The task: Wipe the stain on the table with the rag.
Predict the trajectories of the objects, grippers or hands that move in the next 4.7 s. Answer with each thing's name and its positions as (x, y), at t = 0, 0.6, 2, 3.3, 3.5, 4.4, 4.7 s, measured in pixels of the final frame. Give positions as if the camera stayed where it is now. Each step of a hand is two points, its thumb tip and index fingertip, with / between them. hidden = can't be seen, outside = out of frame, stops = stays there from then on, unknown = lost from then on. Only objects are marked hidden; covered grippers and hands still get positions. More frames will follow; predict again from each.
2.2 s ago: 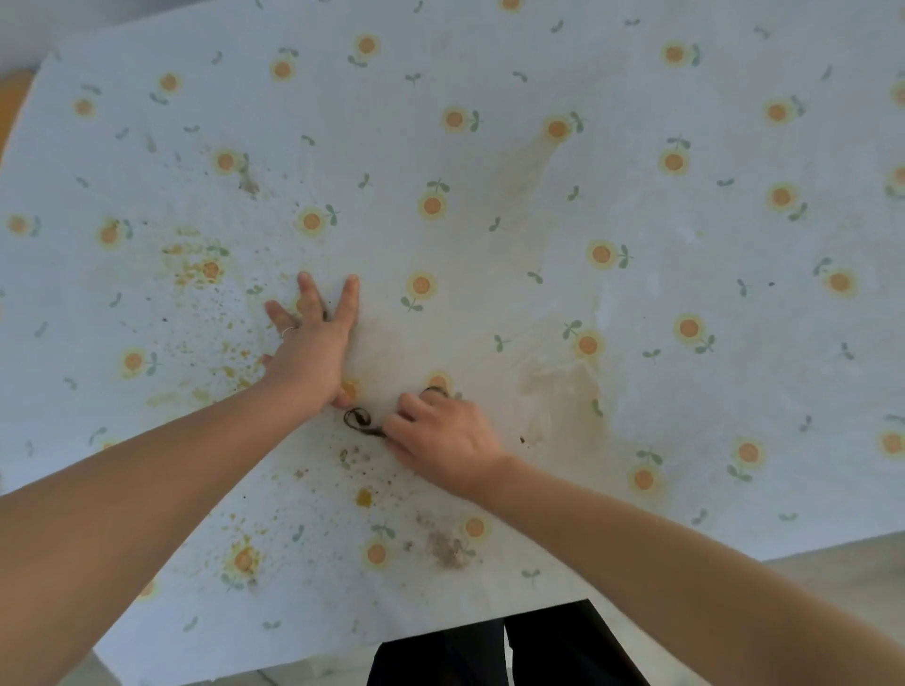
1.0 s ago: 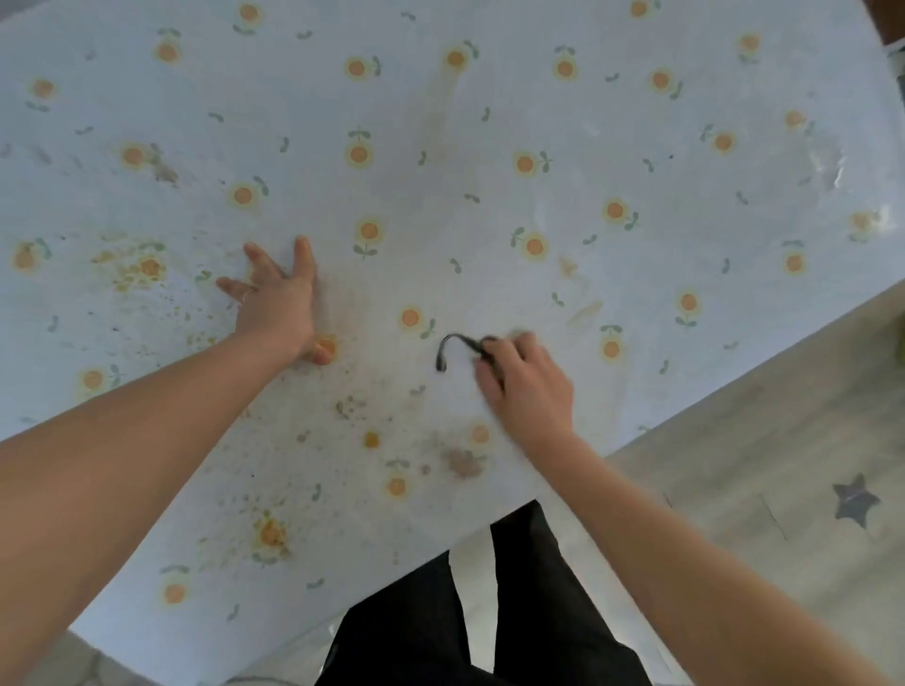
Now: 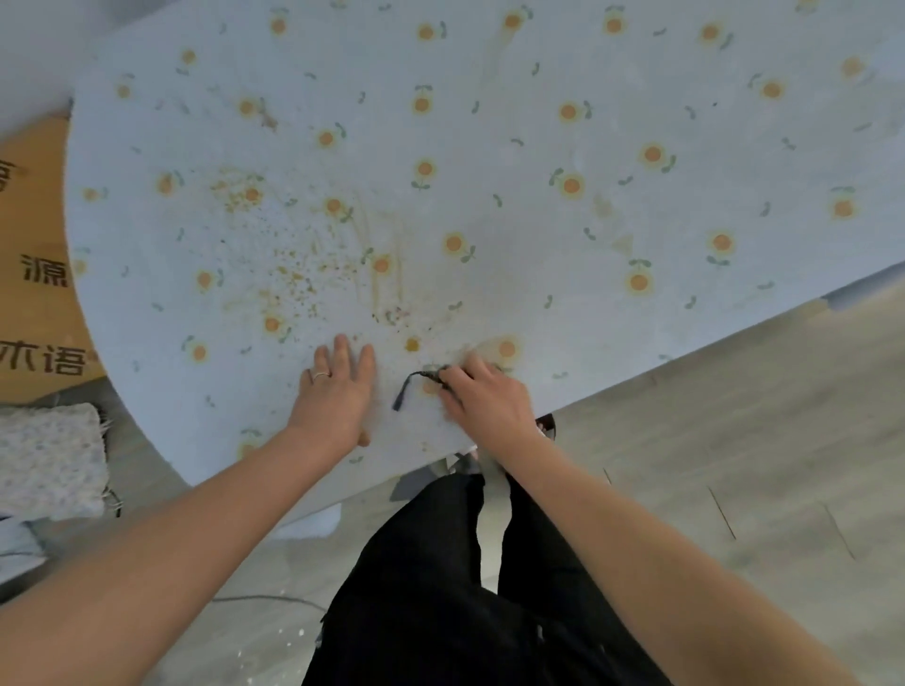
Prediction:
small dark gray rag with a loop: (452, 379) (441, 382) (451, 378) (508, 330) (420, 416) (330, 439) (439, 363)
left hand: (362, 435)/(364, 342) (358, 448)/(359, 349) (345, 432)/(353, 347) (345, 436)/(356, 346) (351, 445)/(355, 349) (254, 492)/(215, 403) (237, 494)/(206, 405)
right hand: (442, 389)/(449, 386) (433, 375)/(445, 379) (451, 376)/(463, 379) (498, 347)/(509, 332) (423, 434)/(429, 418) (329, 472)/(340, 457) (449, 389)/(442, 369)

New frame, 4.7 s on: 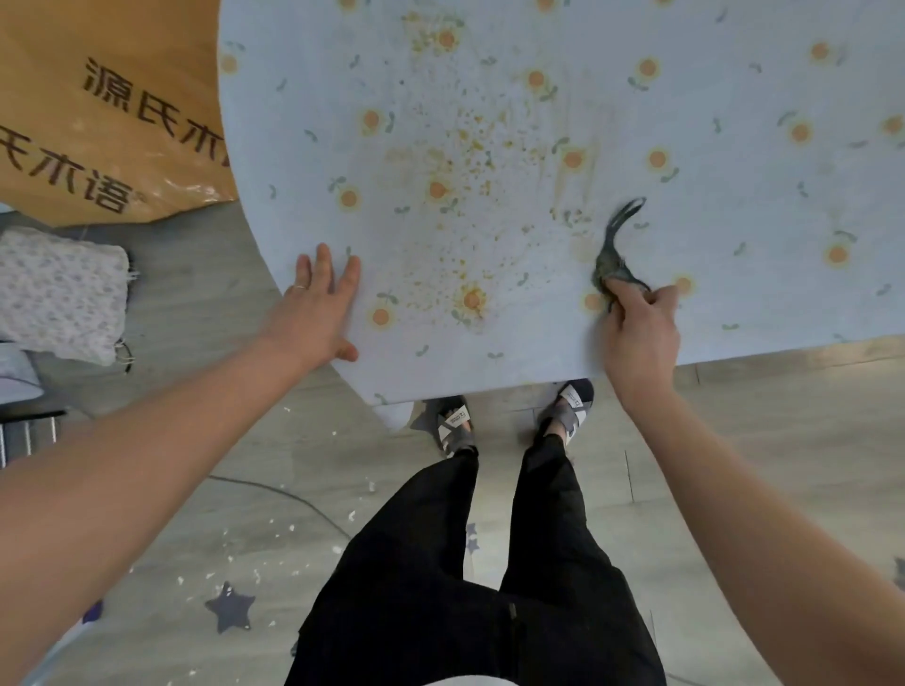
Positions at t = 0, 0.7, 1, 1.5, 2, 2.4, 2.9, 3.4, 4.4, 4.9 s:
small dark gray rag with a loop: (617, 277) (416, 337) (517, 317) (495, 341) (482, 350) (559, 240) (596, 221) (625, 199) (618, 207) (585, 205)
left hand: (357, 356)/(351, 254) (355, 354)/(348, 253) (350, 358)/(353, 247) (345, 356)/(360, 243) (346, 353)/(363, 242) (358, 362)/(364, 234) (339, 311)/(372, 196) (335, 314)/(371, 200) (331, 312)/(369, 192) (332, 311)/(371, 191)
right hand: (622, 307)/(613, 286) (430, 348)/(426, 337) (510, 324)/(516, 298) (500, 362)/(497, 331) (470, 380)/(471, 345) (563, 259)/(559, 234) (604, 216)/(614, 212) (622, 196)/(654, 196) (629, 203)/(648, 209) (592, 200)/(611, 191)

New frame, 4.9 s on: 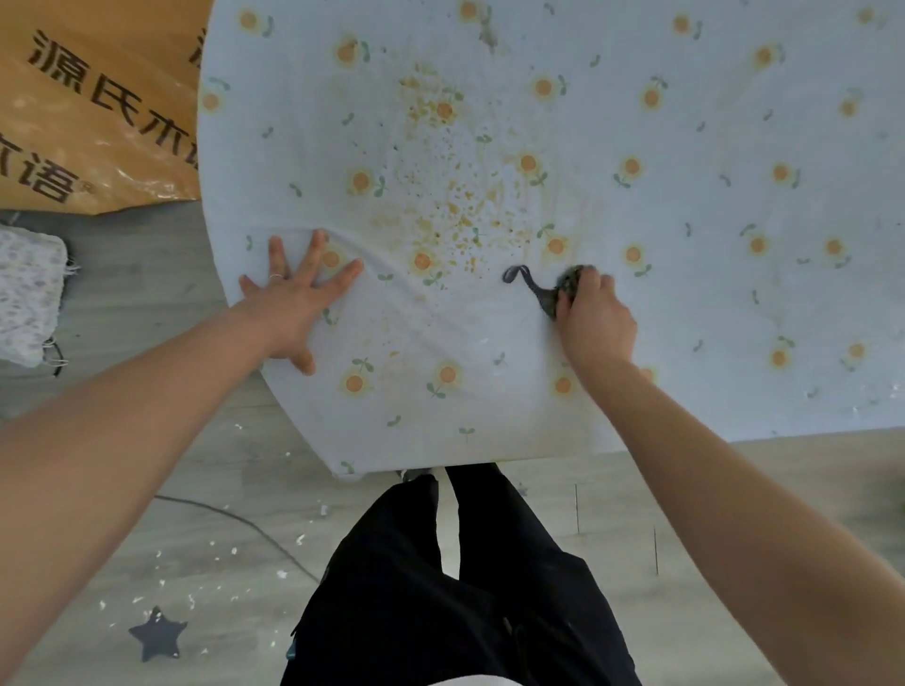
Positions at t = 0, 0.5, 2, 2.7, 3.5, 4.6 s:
small dark gray rag with a loop: (566, 291) (550, 333) (593, 308) (520, 305) (557, 214) (508, 236)
left hand: (306, 378)/(358, 260) (307, 380)/(361, 260) (309, 378)/(361, 261) (309, 373)/(361, 258) (345, 311)/(350, 257) (340, 161)/(325, 116)
right hand: (573, 290)/(591, 281) (553, 339)/(570, 312) (606, 310)/(611, 291) (524, 296)/(529, 280) (559, 225)/(568, 194) (512, 234)/(522, 201)

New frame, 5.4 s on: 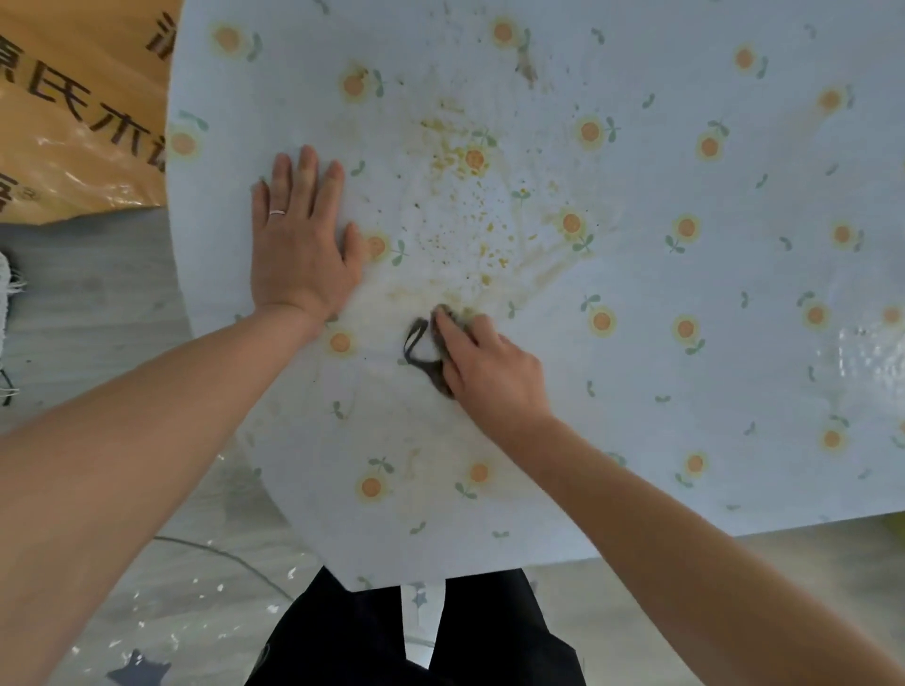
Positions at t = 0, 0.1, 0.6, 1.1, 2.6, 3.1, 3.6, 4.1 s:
small dark gray rag with a loop: (445, 354) (533, 259) (508, 256) (384, 286) (513, 117) (526, 112) (510, 189) (479, 153)
left hand: (348, 223)/(327, 163) (345, 224)/(324, 164) (341, 225)/(324, 165) (342, 223)/(329, 161) (333, 139)/(316, 77) stops
right hand: (448, 357)/(449, 310) (534, 262)/(550, 232) (491, 271)/(498, 239) (391, 314)/(382, 276) (507, 133)/(521, 99) (529, 116)/(540, 88) (508, 200)/(499, 173) (480, 166)/(482, 134)

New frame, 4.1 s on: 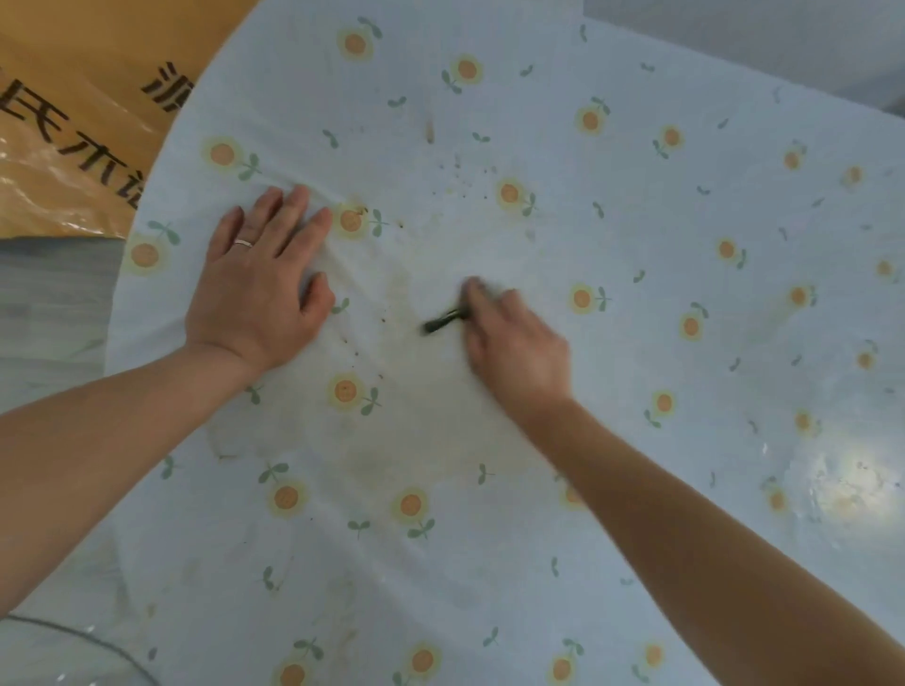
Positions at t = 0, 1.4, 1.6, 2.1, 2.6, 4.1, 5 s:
small dark gray rag with a loop: (472, 306) (520, 240) (486, 315) (414, 292) (428, 292) (381, 231) (445, 154)
right hand: (471, 321)/(477, 287) (530, 222)/(537, 222) (491, 305)/(503, 280) (413, 278)/(425, 256) (421, 283)/(424, 262) (368, 214)/(387, 213) (456, 129)/(468, 142)

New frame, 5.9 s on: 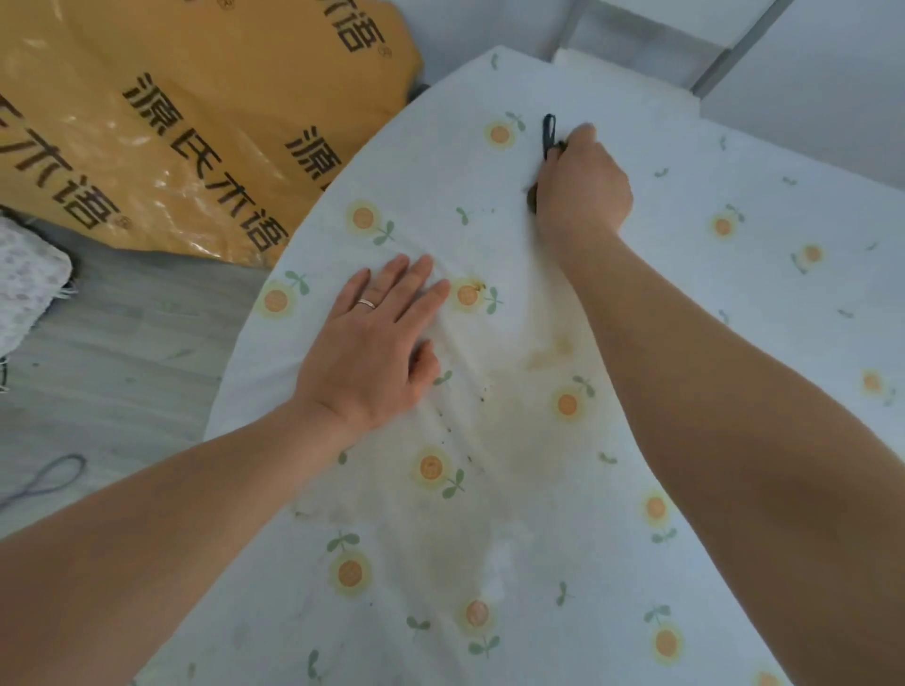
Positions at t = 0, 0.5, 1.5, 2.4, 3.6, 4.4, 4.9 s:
small dark gray rag with a loop: (549, 167) (559, 233) (592, 241) (582, 157) (673, 343) (596, 332) (542, 297)
left hand: (423, 341)/(434, 279) (425, 342)/(436, 280) (431, 353)/(438, 284) (431, 352)/(438, 282) (432, 345)/(439, 279) (358, 388)/(362, 322) (305, 412)/(309, 347)
right hand: (568, 155)/(574, 162) (562, 222)/(570, 232) (607, 227)/(606, 241) (589, 155)/(595, 141) (691, 352)/(704, 322) (610, 328)/(624, 310) (561, 289)/(585, 267)

